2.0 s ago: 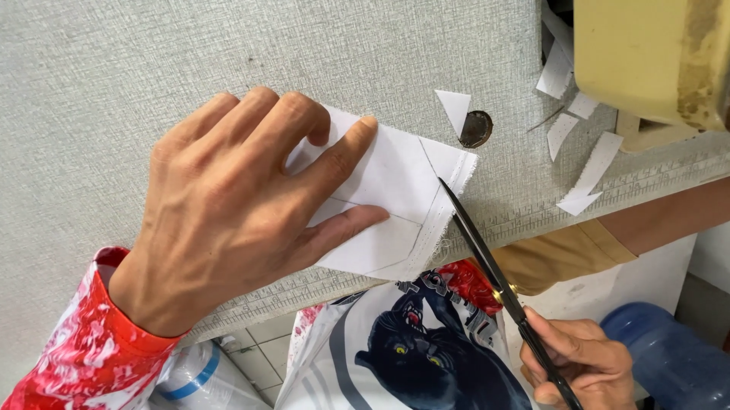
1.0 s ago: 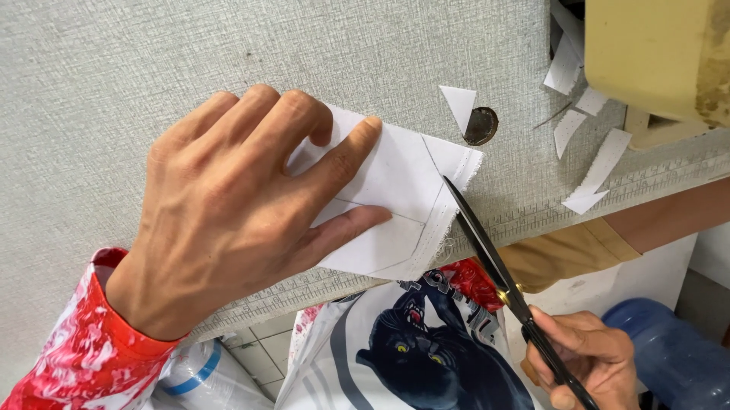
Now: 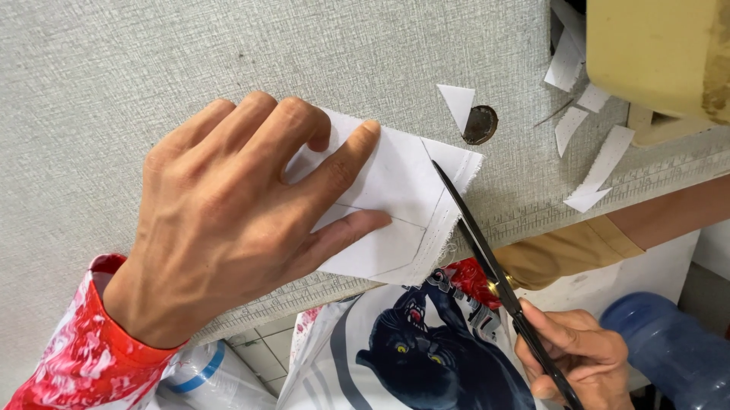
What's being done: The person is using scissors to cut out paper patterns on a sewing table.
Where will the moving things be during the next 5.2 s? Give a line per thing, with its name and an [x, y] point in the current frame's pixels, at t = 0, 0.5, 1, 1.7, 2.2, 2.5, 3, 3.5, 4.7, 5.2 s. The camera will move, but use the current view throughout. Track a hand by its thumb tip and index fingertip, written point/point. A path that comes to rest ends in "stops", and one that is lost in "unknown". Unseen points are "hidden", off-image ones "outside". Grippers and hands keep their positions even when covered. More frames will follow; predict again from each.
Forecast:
black tailor scissors: [502, 286] [500, 282] [497, 280] [493, 275] [493, 274] [496, 270] [529, 249] [528, 299] [558, 295] [535, 306]
white paper pattern with pencil lines: [373, 200] [375, 202] [374, 201] [370, 201] [369, 203] [369, 202] [363, 190] [365, 176] [377, 212] [376, 211]
left hand: [399, 208]/[366, 132] [400, 211]/[367, 133] [398, 209]/[368, 132] [396, 211]/[361, 132] [394, 210]/[362, 135] [392, 213]/[360, 134] [367, 155]/[344, 128] [376, 203]/[360, 101] [405, 269]/[398, 132] [406, 258]/[400, 139]
right hand: [525, 389]/[527, 303] [534, 389]/[523, 297] [521, 389]/[523, 298] [517, 381]/[519, 293] [518, 383]/[517, 290] [515, 377]/[523, 288] [544, 354]/[555, 268] [560, 389]/[554, 312] [597, 317]/[585, 347] [627, 373]/[556, 296]

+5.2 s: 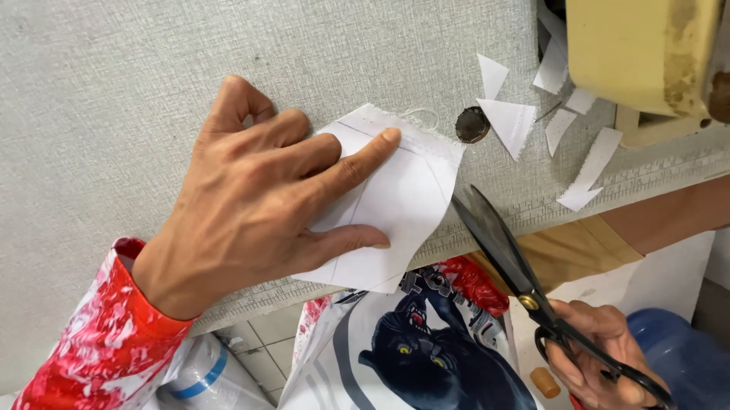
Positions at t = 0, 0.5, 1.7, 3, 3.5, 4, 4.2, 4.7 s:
black tailor scissors: [532, 303] [499, 280] [493, 275] [492, 280] [491, 281] [479, 268] [480, 268] [496, 264]
white paper pattern with pencil lines: [373, 198] [371, 198] [373, 196] [374, 192] [373, 192] [373, 194] [373, 194] [354, 175]
left hand: [401, 242]/[395, 131] [399, 244]/[390, 124] [404, 239]/[389, 120] [405, 235]/[389, 119] [405, 237]/[388, 120] [400, 242]/[388, 123] [399, 241]/[389, 124] [371, 225]/[358, 123]
right hand: [620, 366]/[552, 294] [534, 374]/[521, 289] [519, 381]/[514, 287] [506, 379]/[512, 290] [508, 380]/[511, 295] [500, 374]/[503, 283] [499, 375]/[504, 285] [519, 372]/[522, 281]

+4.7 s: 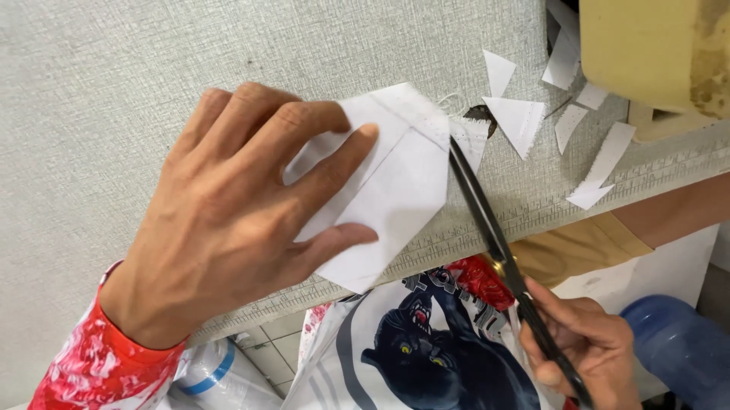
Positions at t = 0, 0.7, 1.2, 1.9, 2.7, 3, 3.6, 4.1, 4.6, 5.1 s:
black tailor scissors: [506, 264] [505, 269] [504, 267] [506, 271] [504, 272] [504, 271] [499, 263] [495, 261] [507, 245] [523, 235]
white paper pattern with pencil lines: [365, 186] [364, 186] [367, 187] [366, 185] [366, 186] [367, 185] [372, 191] [371, 193] [366, 164] [364, 185]
left hand: [384, 238]/[368, 131] [377, 221]/[384, 161] [380, 222]/[386, 161] [377, 217]/[383, 162] [381, 221]/[386, 162] [380, 223]/[388, 159] [380, 225]/[388, 167] [382, 228]/[390, 168] [384, 215]/[357, 118] [373, 215]/[395, 165]
right hand: [532, 374]/[533, 282] [566, 382]/[529, 284] [538, 369]/[527, 279] [529, 375]/[530, 283] [527, 377]/[530, 286] [523, 373]/[530, 286] [508, 365]/[523, 277] [516, 370]/[522, 279] [522, 355]/[533, 267] [535, 347]/[550, 257]

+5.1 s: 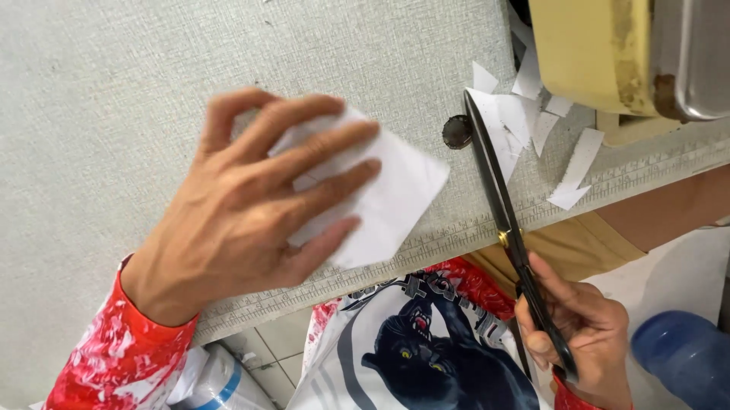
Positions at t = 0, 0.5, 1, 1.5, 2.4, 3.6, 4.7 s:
black tailor scissors: [511, 238] [512, 283] [498, 270] stops
left hand: [364, 212]/[383, 169] [377, 222]/[373, 157] [380, 224]/[375, 156] stops
right hand: [526, 344]/[537, 259] [563, 385]/[538, 298] [532, 369]/[520, 284] [526, 366]/[518, 281] [522, 371]/[518, 281] [522, 366]/[518, 280] [519, 376]/[520, 285]

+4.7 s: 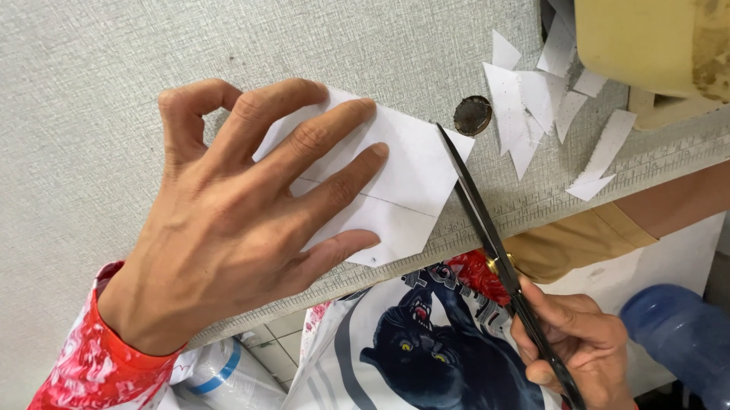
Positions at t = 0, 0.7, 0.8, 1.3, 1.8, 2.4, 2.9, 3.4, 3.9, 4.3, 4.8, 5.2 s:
black tailor scissors: [502, 264] [499, 263] [499, 263] [496, 263] [496, 252] [524, 233] [522, 230] [530, 255] [698, 232] [700, 225] [686, 222] [684, 224]
white paper pattern with pencil lines: [354, 186] [354, 183] [354, 183] [354, 183] [357, 178] [340, 166] [266, 81] [399, 186] [428, 233] stops
bunch of white paper scraps: [542, 101] [542, 101] [542, 101] [542, 101] [542, 101] [542, 101] [542, 101] [542, 101] [570, 106] outside hidden hidden
left hand: [386, 228]/[375, 151] [384, 231]/[374, 149] [384, 232]/[375, 148] [387, 233]/[376, 147] [385, 227]/[371, 134] [324, 178]/[314, 160] [298, 129]/[234, 12] [382, 173]/[356, 48] [527, 230]/[594, 192] [440, 8]/outside [581, 246]/[641, 112] [620, 252]/[656, 82]
right hand: [525, 375]/[527, 279] [524, 337]/[521, 279] [518, 350]/[521, 278] [509, 367]/[521, 280] [517, 359]/[525, 271] [532, 332]/[547, 250] [526, 320]/[548, 243] [512, 299]/[542, 257] [629, 285]/[685, 276] [637, 277]/[689, 229] [625, 276]/[696, 238] [629, 282]/[690, 235]

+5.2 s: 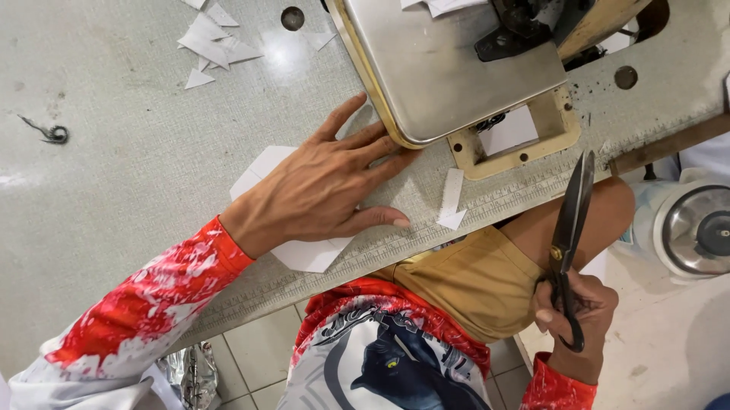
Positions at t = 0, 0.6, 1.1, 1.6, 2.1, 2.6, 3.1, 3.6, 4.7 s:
black tailor scissors: [560, 254] [560, 252] [560, 256] [568, 249] [574, 243] [575, 246] [566, 249] [567, 249] [566, 241]
bunch of white paper scraps: [213, 41] [248, 48] [227, 54] [251, 52] outside outside outside outside hidden
left hand: [409, 228]/[422, 146] [303, 163]/[300, 118] [425, 294]/[412, 230] [314, 112]/[307, 51] outside outside outside [258, 47]/outside unknown
right hand: [538, 309]/[565, 262] [537, 310]/[568, 261] [541, 311]/[573, 262] [553, 306]/[567, 268] [559, 301]/[565, 271] [560, 302]/[576, 255] [556, 310]/[567, 270] [558, 307]/[583, 261] [548, 298]/[571, 250]

